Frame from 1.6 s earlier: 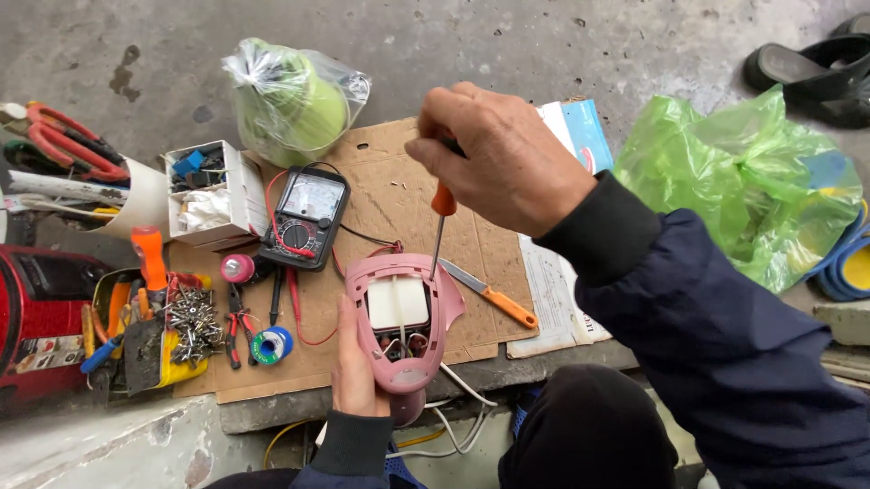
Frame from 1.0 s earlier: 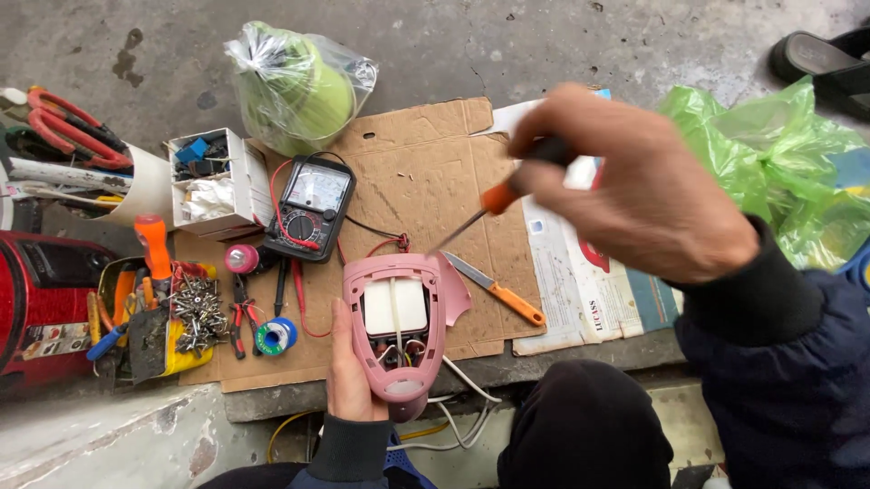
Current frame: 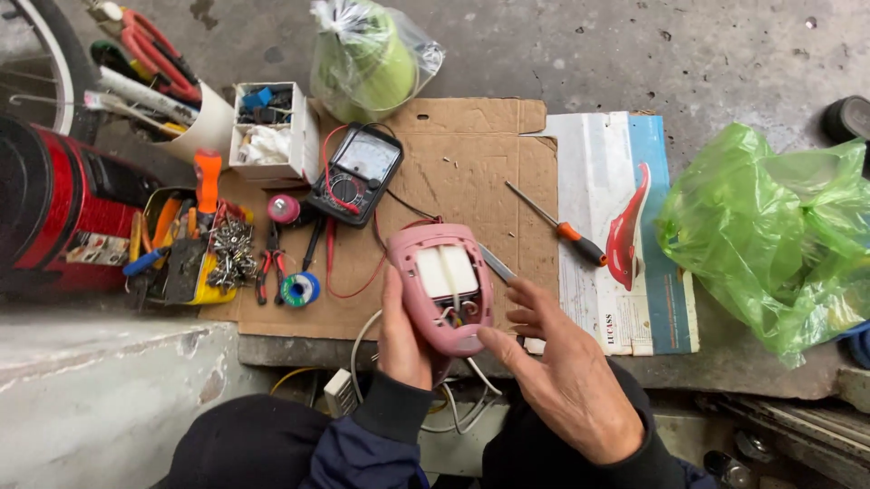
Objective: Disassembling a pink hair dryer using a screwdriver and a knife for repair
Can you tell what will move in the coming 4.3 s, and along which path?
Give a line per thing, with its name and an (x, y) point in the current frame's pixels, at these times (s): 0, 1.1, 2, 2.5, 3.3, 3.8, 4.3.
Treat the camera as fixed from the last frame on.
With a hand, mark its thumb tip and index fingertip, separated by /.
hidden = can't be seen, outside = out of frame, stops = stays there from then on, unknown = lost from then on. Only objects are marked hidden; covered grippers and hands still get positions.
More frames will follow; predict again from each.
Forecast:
pink hair dryer: (442, 288) (464, 324) (516, 353) (520, 352) (514, 370) (518, 354) (508, 349)
left hand: (385, 276)/(425, 258) (415, 332)/(444, 306) (538, 421)/(555, 363) (556, 425)/(535, 341) (518, 413)/(545, 377) (537, 414)/(534, 355) (534, 404)/(534, 357)
right hand: (486, 342)/(506, 290) (458, 392)/(473, 379) (561, 419)/(563, 396) (574, 418)/(567, 369) (572, 449)/(564, 385) (559, 441)/(552, 383) (553, 439)/(553, 369)

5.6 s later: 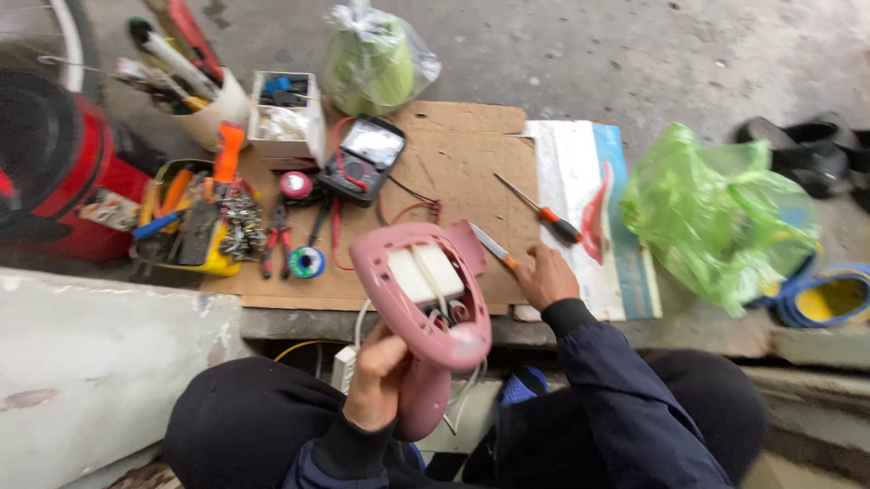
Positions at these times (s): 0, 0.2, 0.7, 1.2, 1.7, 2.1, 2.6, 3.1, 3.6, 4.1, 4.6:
pink hair dryer: (421, 299) (423, 316) (436, 376) (415, 380) (404, 374) (400, 374) (402, 378) (403, 376) (406, 377) (409, 376) (407, 369)
left hand: (403, 338)/(423, 318) (387, 374)/(417, 330) (383, 362)/(421, 346) (374, 353)/(387, 333) (359, 332)/(367, 334) (365, 335)/(376, 337) (370, 337)/(377, 335) (375, 338)/(380, 341) (368, 338)/(380, 340) (374, 339)/(377, 338) (375, 342)/(375, 327)
right hand: (524, 263)/(532, 256) (516, 274)/(527, 258) (488, 326)/(464, 305) (471, 369)/(457, 323) (460, 360)/(452, 311) (448, 351)/(440, 304) (448, 363)/(448, 309) (446, 360)/(446, 307) (449, 369)/(449, 308) (459, 372)/(455, 313) (460, 367)/(453, 313)

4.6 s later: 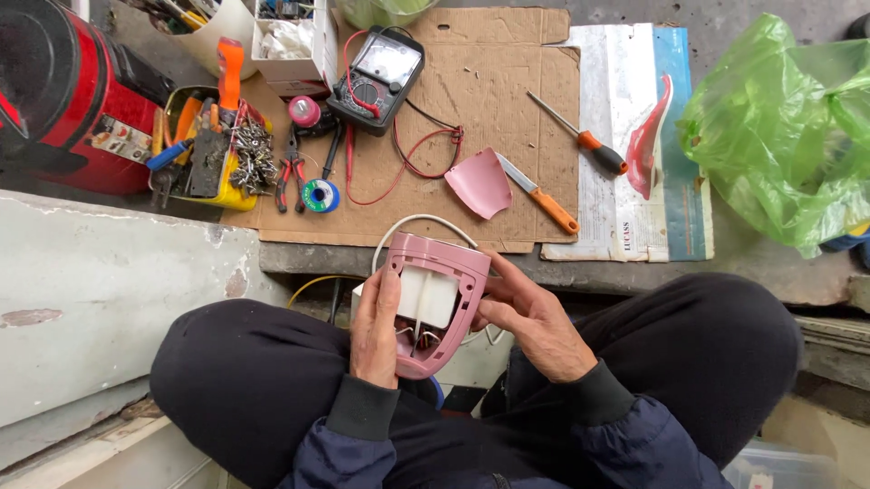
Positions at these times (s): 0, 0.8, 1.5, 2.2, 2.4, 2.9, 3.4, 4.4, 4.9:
pink hair dryer: (430, 306) (402, 283) (394, 279) (401, 284) (400, 283) (394, 279) (410, 287) (415, 289) (430, 293)
knife with orange handle: (534, 192) (560, 197) (478, 322) (479, 327) (478, 328) (478, 341) (531, 353) (538, 350) (552, 353)
left hand: (397, 277)/(401, 262) (357, 270)/(385, 262) (352, 264)/(381, 251) (353, 270)/(382, 253) (353, 270)/(383, 253) (351, 268)/(381, 254) (363, 266)/(389, 248) (371, 265)/(392, 246) (387, 266)/(397, 239)
right hand: (484, 306)/(481, 249) (563, 205)/(579, 207) (496, 361)/(482, 312) (482, 366)/(480, 310) (484, 368)/(482, 310) (489, 370)/(475, 321) (546, 379)/(512, 333) (548, 365)/(514, 330) (560, 370)/(526, 339)

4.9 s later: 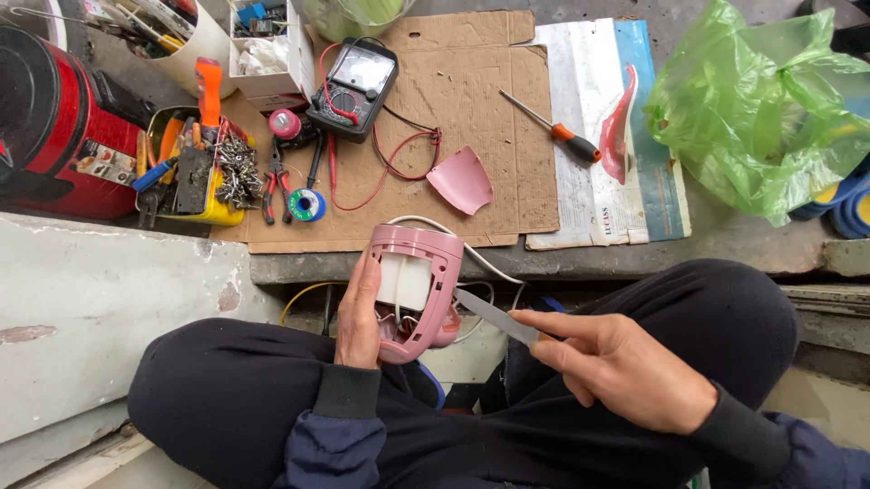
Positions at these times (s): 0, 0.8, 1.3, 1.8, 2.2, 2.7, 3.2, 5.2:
pink hair dryer: (413, 292) (438, 305) (457, 306) (454, 300) (427, 298) (516, 268) (488, 267) (423, 232)
knife with orange handle: (533, 336) (574, 347) (639, 313) (617, 295) (580, 271) (617, 279) (527, 229) (564, 339)
left hand: (369, 268)/(377, 243) (397, 281)/(420, 265) (424, 286)/(440, 265) (418, 283)/(435, 257) (369, 276)/(404, 233) (462, 255)/(479, 218) (443, 256)/(426, 205) (410, 309)/(371, 207)
right hand: (541, 350)/(508, 326) (586, 364)/(556, 328) (642, 346)/(629, 307) (612, 322)/(610, 284) (582, 304)/(571, 262) (588, 298)/(596, 249) (528, 277)/(494, 240) (619, 384)/(583, 344)

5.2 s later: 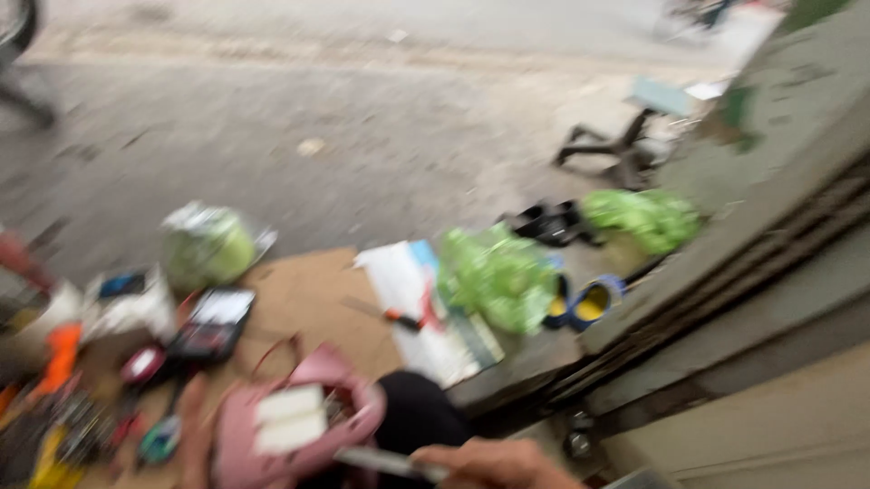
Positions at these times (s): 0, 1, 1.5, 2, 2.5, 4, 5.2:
pink hair dryer: (296, 428) (317, 413) (322, 401) (320, 399) (309, 397) (312, 403) (300, 406)
knife with orange handle: (415, 469) (412, 476) (399, 464) (398, 472) (396, 455) (389, 463) (384, 463)
left hand: outside/(248, 418) (279, 486)/(235, 369) (288, 462)/(246, 365) (299, 461)/(246, 368) (304, 439)/(232, 375) (291, 466)/(197, 373) (297, 446)/(189, 386)
right hand: outside/(427, 466) outside/(410, 468) outside/(407, 449) outside/(398, 465) outside/(399, 450) outside/(398, 465) outside/(389, 453)

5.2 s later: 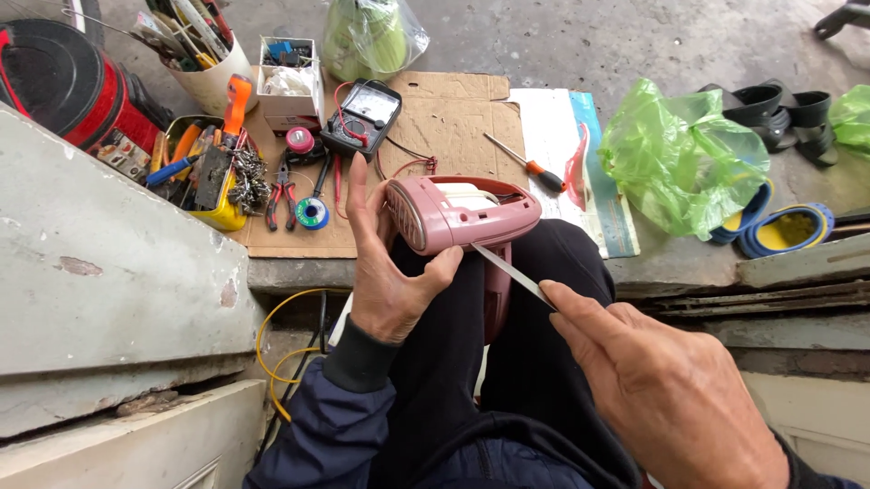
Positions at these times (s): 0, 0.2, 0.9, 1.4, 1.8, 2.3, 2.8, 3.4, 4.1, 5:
pink hair dryer: (461, 215) (463, 211) (464, 213) (453, 215) (446, 217) (450, 215) (450, 213) (455, 204) (471, 226) (437, 257)
knife with orange handle: (544, 296) (542, 299) (541, 326) (593, 278) (592, 266) (593, 248) (593, 247) (585, 239) (511, 173) (528, 299)
left hand: (450, 252)/(359, 160) (450, 246)/(358, 157) (447, 248)/(361, 158) (417, 261)/(354, 161) (410, 259)/(354, 156) (419, 257)/(358, 155) (422, 253)/(358, 155) (430, 253)/(351, 156) (448, 277)/(371, 154) (422, 264)/(393, 234)
right hand: (569, 337)/(552, 289) (563, 342)/(554, 287) (542, 349)/(520, 348) (602, 303)/(587, 273) (608, 298)/(593, 261) (620, 274)/(595, 250) (620, 272)/(602, 240) (601, 253)/(585, 240) (511, 187)/(502, 213) (496, 301)/(489, 282)

